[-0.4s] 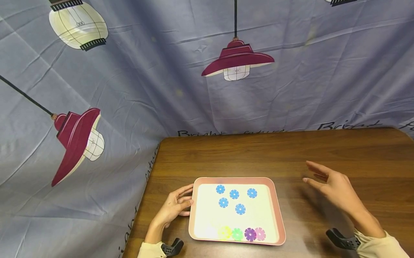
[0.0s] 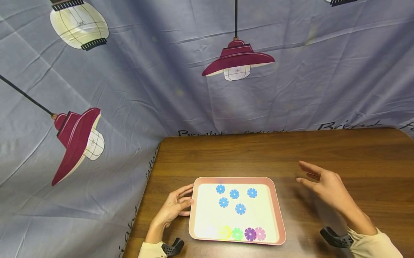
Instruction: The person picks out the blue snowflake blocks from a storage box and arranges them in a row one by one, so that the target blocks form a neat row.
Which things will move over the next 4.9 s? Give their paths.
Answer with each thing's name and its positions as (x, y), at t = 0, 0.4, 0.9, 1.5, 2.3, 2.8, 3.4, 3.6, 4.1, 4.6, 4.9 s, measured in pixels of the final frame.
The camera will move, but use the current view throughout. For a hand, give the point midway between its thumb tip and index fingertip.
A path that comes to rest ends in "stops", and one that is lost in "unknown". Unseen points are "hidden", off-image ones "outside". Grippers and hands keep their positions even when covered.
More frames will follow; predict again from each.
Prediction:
right hand: (303, 170) (294, 171) (281, 174) (267, 182) (257, 189) (254, 192) (254, 193) (254, 193) (255, 192) (254, 192) (256, 195)

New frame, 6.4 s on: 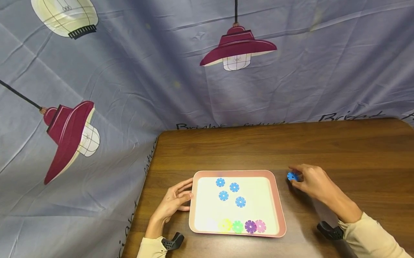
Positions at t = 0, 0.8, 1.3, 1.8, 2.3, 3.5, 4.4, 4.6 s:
right hand: (295, 175) (294, 182) (294, 182) (295, 180) (284, 165) (244, 179) (237, 183) (236, 185)

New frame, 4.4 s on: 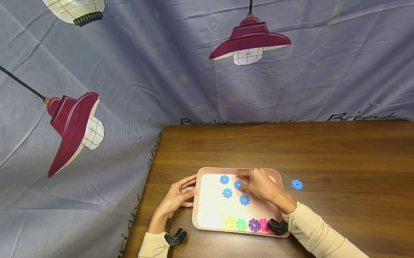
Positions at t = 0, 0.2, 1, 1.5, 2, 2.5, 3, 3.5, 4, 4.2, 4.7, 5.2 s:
blue snowflake block: (238, 185) (238, 185) (238, 184) (238, 185) (238, 185) (237, 184) (237, 184) (240, 180) (255, 171) (265, 167) (292, 166) (313, 176)
right hand: (242, 181) (240, 183) (241, 184) (240, 185) (240, 186) (241, 188) (241, 185) (242, 179) (256, 170) (267, 166) (294, 164) (316, 174)

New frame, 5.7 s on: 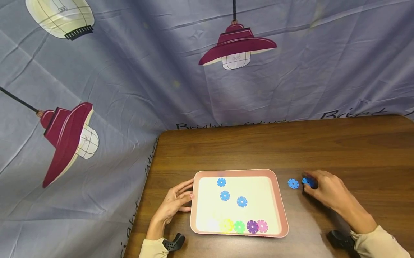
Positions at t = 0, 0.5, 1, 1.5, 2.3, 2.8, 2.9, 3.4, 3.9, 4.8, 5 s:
right hand: (310, 179) (310, 182) (310, 182) (310, 182) (282, 166) (266, 175) (264, 178) (251, 186) (246, 195) (243, 202) (243, 203)

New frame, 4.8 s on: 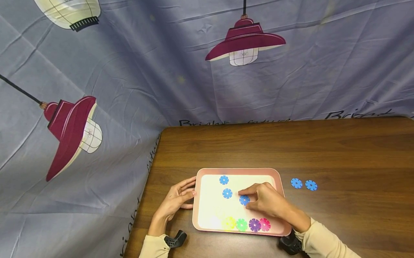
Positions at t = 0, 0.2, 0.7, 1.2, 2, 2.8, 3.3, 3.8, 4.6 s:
blue snowflake block: (245, 200) (245, 200) (245, 200) (244, 200) (245, 200) (251, 194) (277, 179) (321, 171) (327, 184)
right hand: (246, 201) (246, 201) (246, 200) (246, 200) (246, 200) (252, 193) (278, 177) (322, 169) (327, 182)

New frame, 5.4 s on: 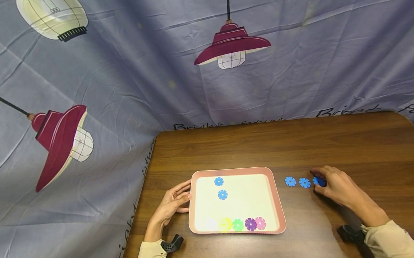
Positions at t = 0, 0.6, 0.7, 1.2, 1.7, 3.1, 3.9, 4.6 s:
right hand: (319, 179) (302, 163) (296, 162) (268, 166) (246, 173) (226, 189) (224, 195) (224, 197)

